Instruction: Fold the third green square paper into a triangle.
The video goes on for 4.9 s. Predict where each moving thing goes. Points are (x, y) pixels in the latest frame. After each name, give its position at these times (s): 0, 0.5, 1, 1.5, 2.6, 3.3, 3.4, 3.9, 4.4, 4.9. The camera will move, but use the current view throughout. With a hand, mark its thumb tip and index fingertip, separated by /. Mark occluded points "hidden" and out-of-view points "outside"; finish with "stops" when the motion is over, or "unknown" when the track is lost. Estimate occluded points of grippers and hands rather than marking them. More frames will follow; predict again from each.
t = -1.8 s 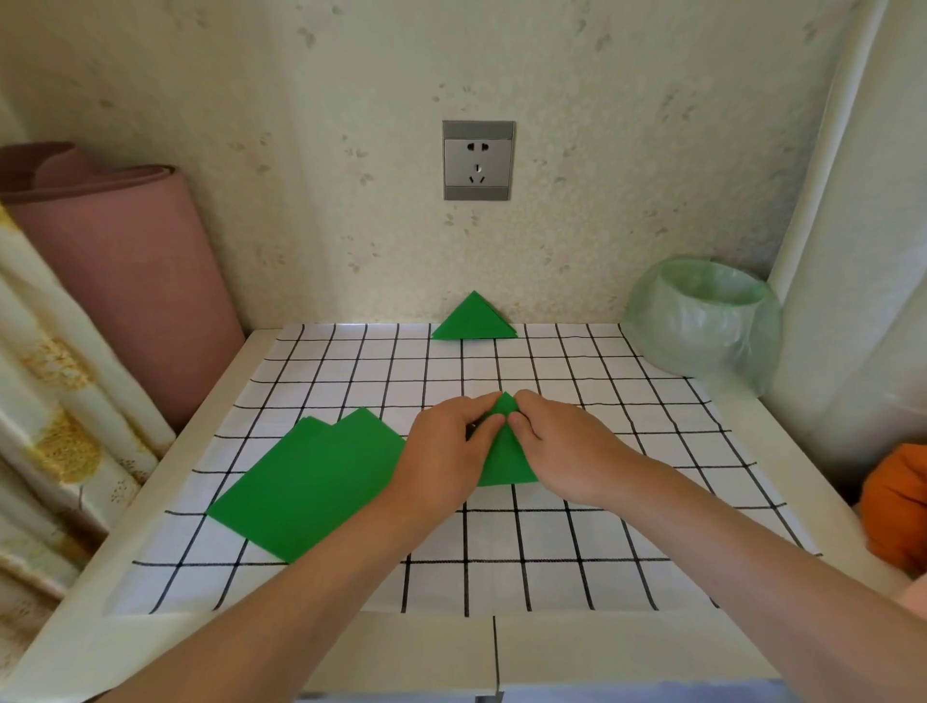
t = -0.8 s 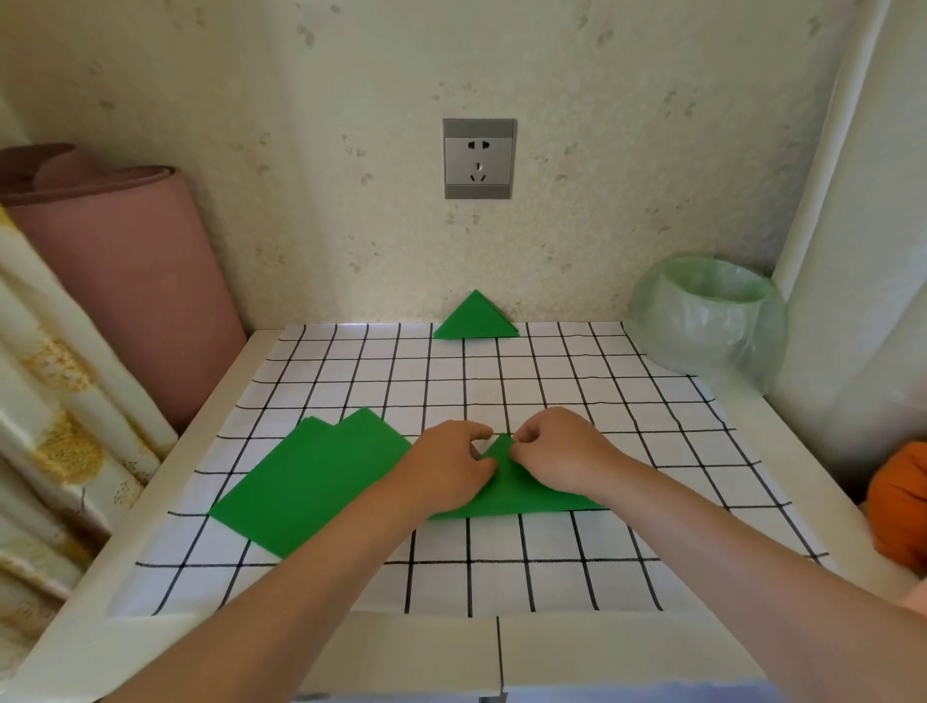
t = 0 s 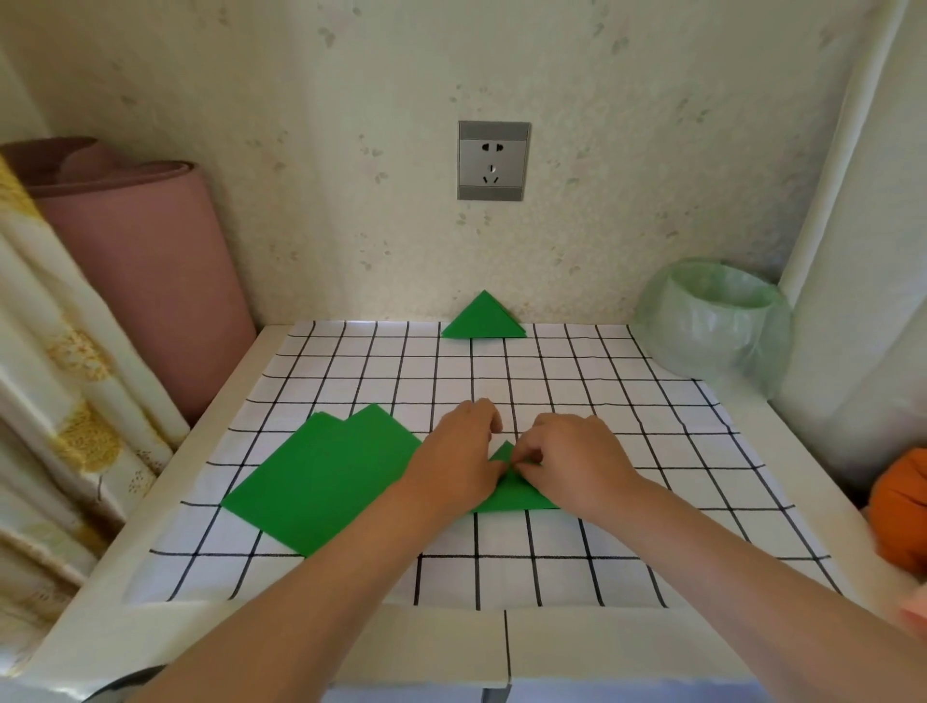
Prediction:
green square paper: (511, 488) (527, 494) (512, 484) (512, 488) (509, 485) (529, 494) (533, 494) (537, 494) (531, 472) (513, 493)
left hand: (506, 459)/(501, 429) (499, 495)/(527, 501) (524, 535)/(518, 541) (527, 547)/(511, 550) (525, 553)/(517, 524) (566, 558)/(570, 502) (565, 557)/(569, 501) (534, 529)/(538, 485) (534, 485)/(532, 485) (524, 451)/(529, 453)
right hand: (515, 456)/(508, 461) (517, 455)/(508, 458) (523, 489)/(519, 480) (550, 541)/(545, 553) (542, 541)/(540, 543) (613, 536)/(601, 533) (626, 527)/(618, 533) (581, 525)/(563, 501) (560, 481)/(554, 490) (541, 454)/(533, 458)

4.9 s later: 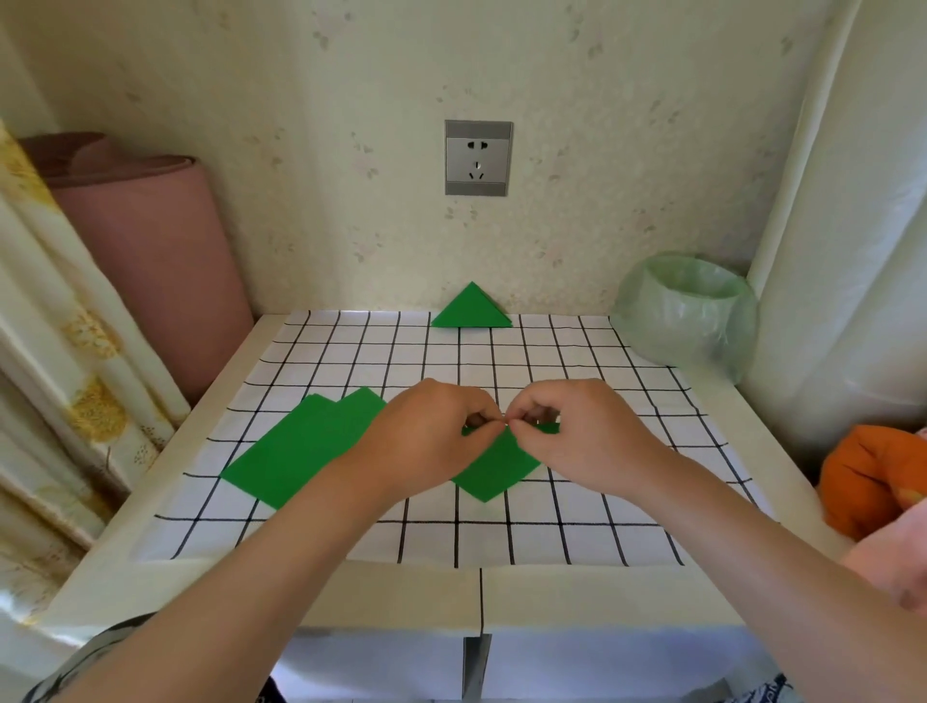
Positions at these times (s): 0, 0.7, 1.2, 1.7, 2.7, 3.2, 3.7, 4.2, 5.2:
green square paper: (488, 461) (459, 424) (476, 433) (486, 426) (477, 439) (484, 382) (498, 403) (497, 408) (506, 471)
left hand: (498, 423)/(504, 425) (452, 390)/(456, 399) (472, 397)/(478, 405) (462, 400)/(470, 410) (462, 402)/(473, 404) (464, 398)/(470, 391) (493, 394)/(494, 377) (482, 391)/(476, 347) (473, 446)/(481, 442)
right hand: (514, 425)/(507, 429) (547, 409)/(548, 412) (502, 400)/(499, 408) (523, 388)/(516, 394) (506, 393)/(494, 342) (505, 416)/(503, 401) (522, 399)/(518, 388) (523, 392)/(519, 395) (514, 447)/(516, 454)

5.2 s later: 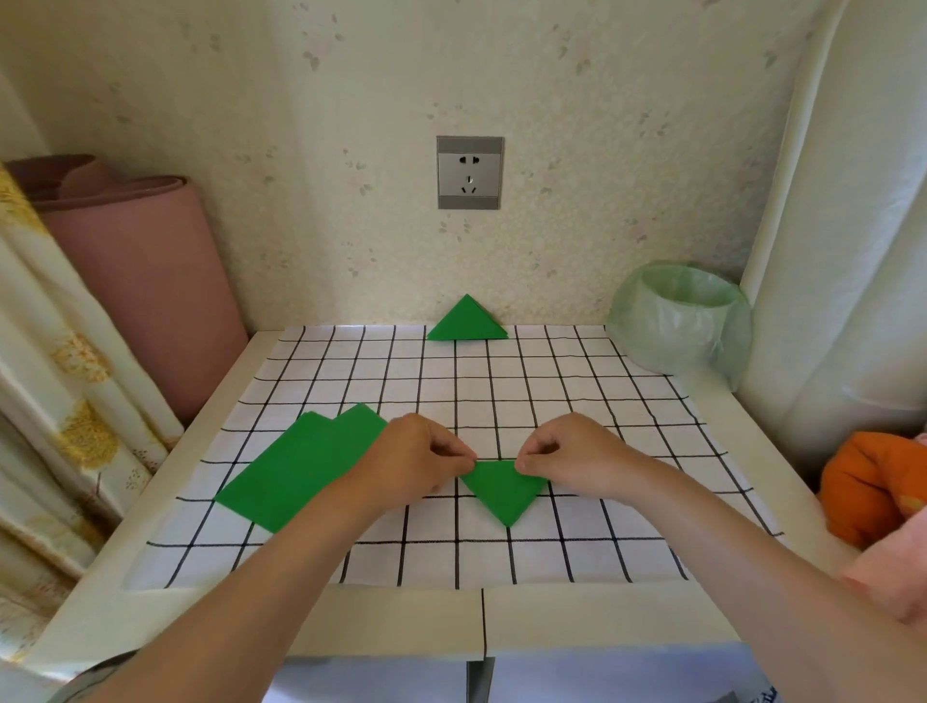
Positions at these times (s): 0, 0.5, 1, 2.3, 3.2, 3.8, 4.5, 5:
left hand: (472, 462)/(479, 458) (470, 466)/(482, 466) (517, 500)/(504, 490) (539, 532)/(548, 495) (509, 539)/(519, 534) (523, 511)/(513, 487) (490, 424)/(494, 430) (494, 448)/(492, 462)
right hand: (513, 463)/(515, 469) (506, 463)/(511, 458) (514, 484)/(518, 479) (586, 508)/(562, 482) (563, 496)/(540, 499) (525, 500)/(524, 490) (522, 436)/(519, 452) (500, 446)/(500, 454)

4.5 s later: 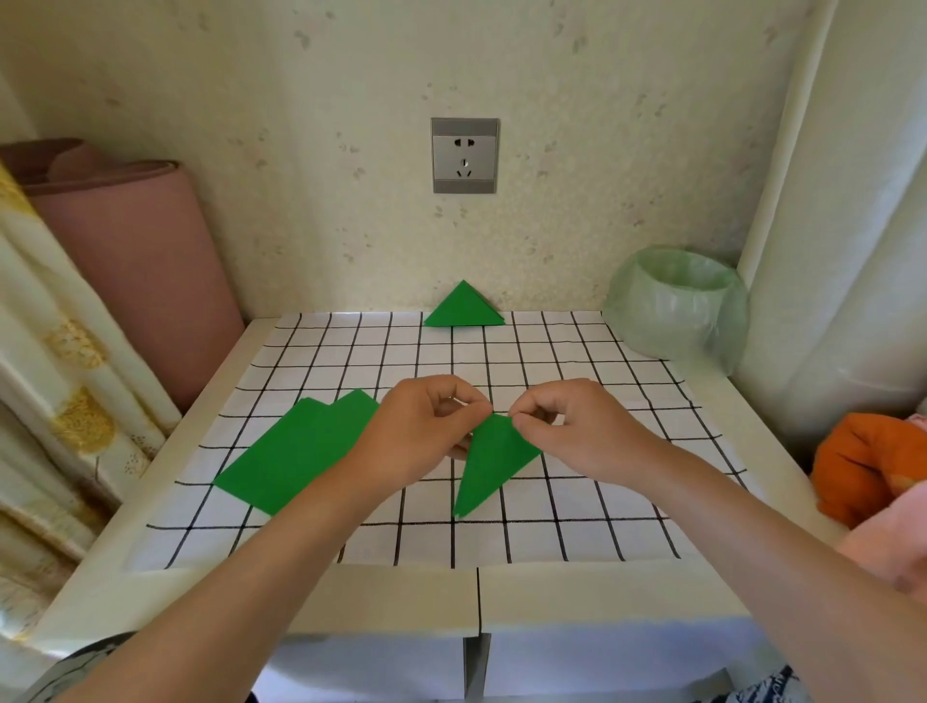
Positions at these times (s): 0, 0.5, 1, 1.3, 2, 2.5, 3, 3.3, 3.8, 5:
green square paper: (492, 455) (500, 478) (486, 460) (462, 443) (467, 456) (482, 412) (510, 451) (527, 424) (508, 421) (462, 315)
left hand: (485, 407)/(489, 413) (489, 431)/(487, 444) (476, 419)/(474, 433) (441, 406)/(441, 421) (472, 420)/(476, 426) (460, 383)/(473, 388) (492, 414)/(503, 428) (460, 424)/(470, 439) (479, 395)/(484, 381) (425, 327)/(431, 323)
right hand: (516, 418)/(513, 434) (495, 428)/(495, 436) (511, 429)/(507, 437) (543, 418)/(543, 429) (494, 421)/(490, 429) (516, 391)/(508, 402) (500, 399)/(496, 407) (528, 369)/(521, 377) (507, 367)/(501, 374) (491, 321)/(489, 323)

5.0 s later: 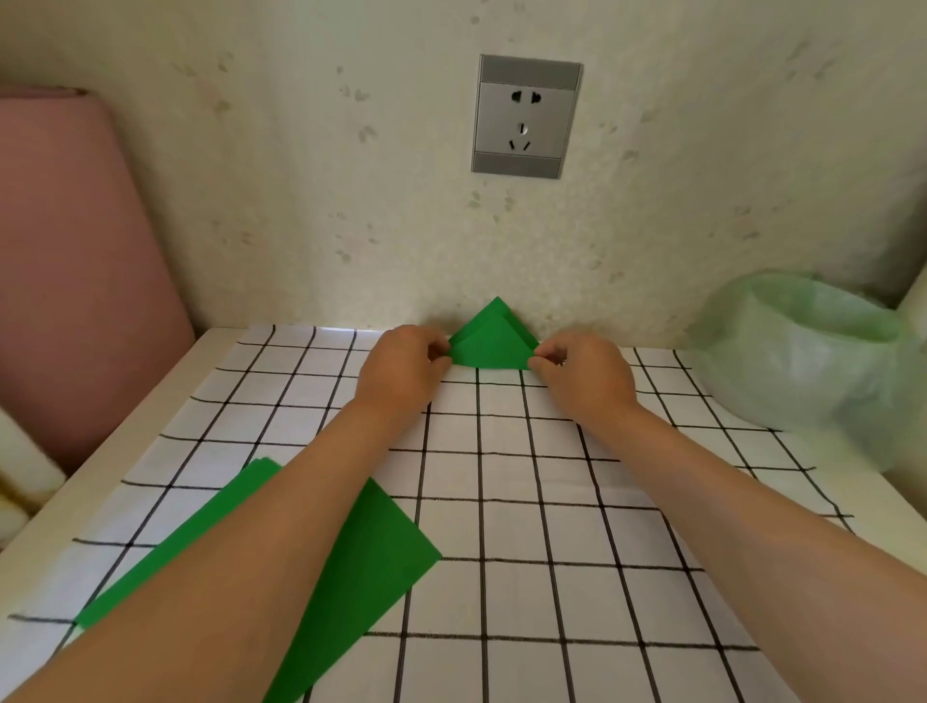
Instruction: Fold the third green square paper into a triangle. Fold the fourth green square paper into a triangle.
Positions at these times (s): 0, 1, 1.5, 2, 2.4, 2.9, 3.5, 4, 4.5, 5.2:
green square paper: (322, 570) (322, 570) (322, 570) (306, 550) (395, 538) (532, 563) (545, 576) (555, 539) (543, 522) (540, 535)
left hand: (442, 358)/(450, 352) (413, 373)/(407, 351) (285, 653)/(289, 503) (280, 625)/(283, 525) (367, 686)/(385, 528) (507, 647)/(493, 646) (540, 614)/(495, 619) (539, 517)/(538, 537) (540, 494)/(561, 484) (550, 498)/(552, 451)
right hand: (533, 357)/(530, 358) (463, 413)/(453, 386) outside/(280, 549) (325, 609)/(295, 531) (450, 567)/(448, 581) (578, 511)/(535, 490) (528, 528)/(530, 512) (576, 457)/(553, 487) (568, 492)/(547, 496) (564, 499)/(576, 525)

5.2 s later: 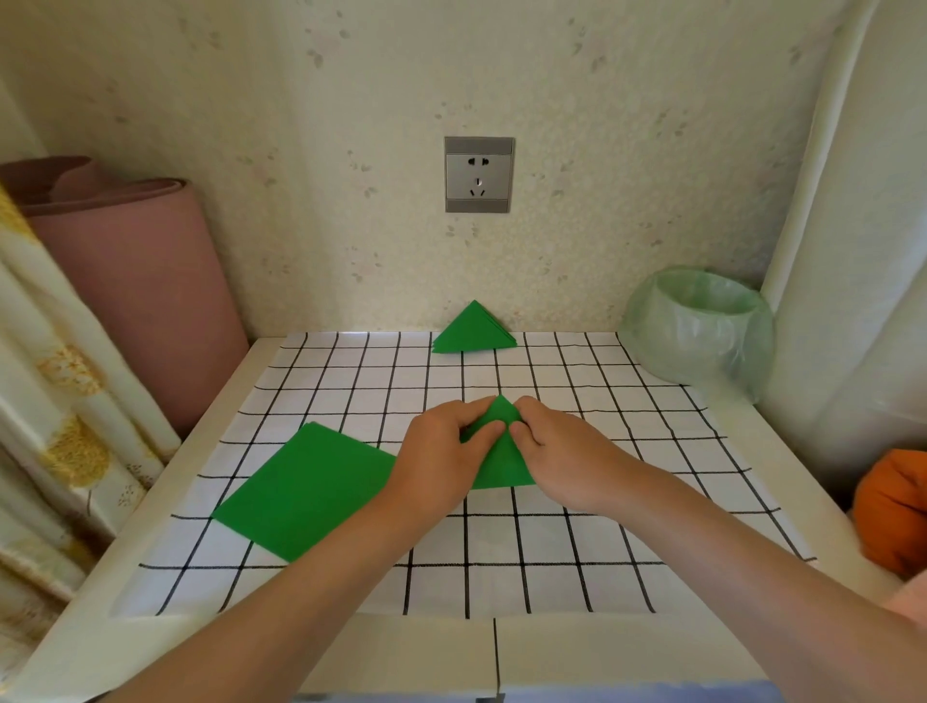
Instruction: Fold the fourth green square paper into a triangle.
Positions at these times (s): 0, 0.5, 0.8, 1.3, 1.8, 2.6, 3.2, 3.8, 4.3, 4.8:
green square paper: (501, 455) (503, 462) (505, 461) (510, 493) (502, 497) (522, 502) (507, 500) (507, 496) (502, 505) (500, 505)
left hand: (499, 421)/(502, 395) (500, 423)/(509, 412) (499, 420)/(510, 409) (490, 463)/(497, 439) (495, 468)/(489, 436) (492, 497)/(518, 498) (497, 549)/(503, 549) (504, 555)/(528, 525) (416, 540)/(435, 535) (410, 551)/(424, 536)
right hand: (509, 422)/(518, 439) (509, 419)/(521, 440) (512, 419)/(524, 437) (512, 456)/(509, 464) (505, 456)/(510, 464) (505, 452)/(499, 457) (511, 466)/(508, 474) (548, 544)/(541, 551) stops

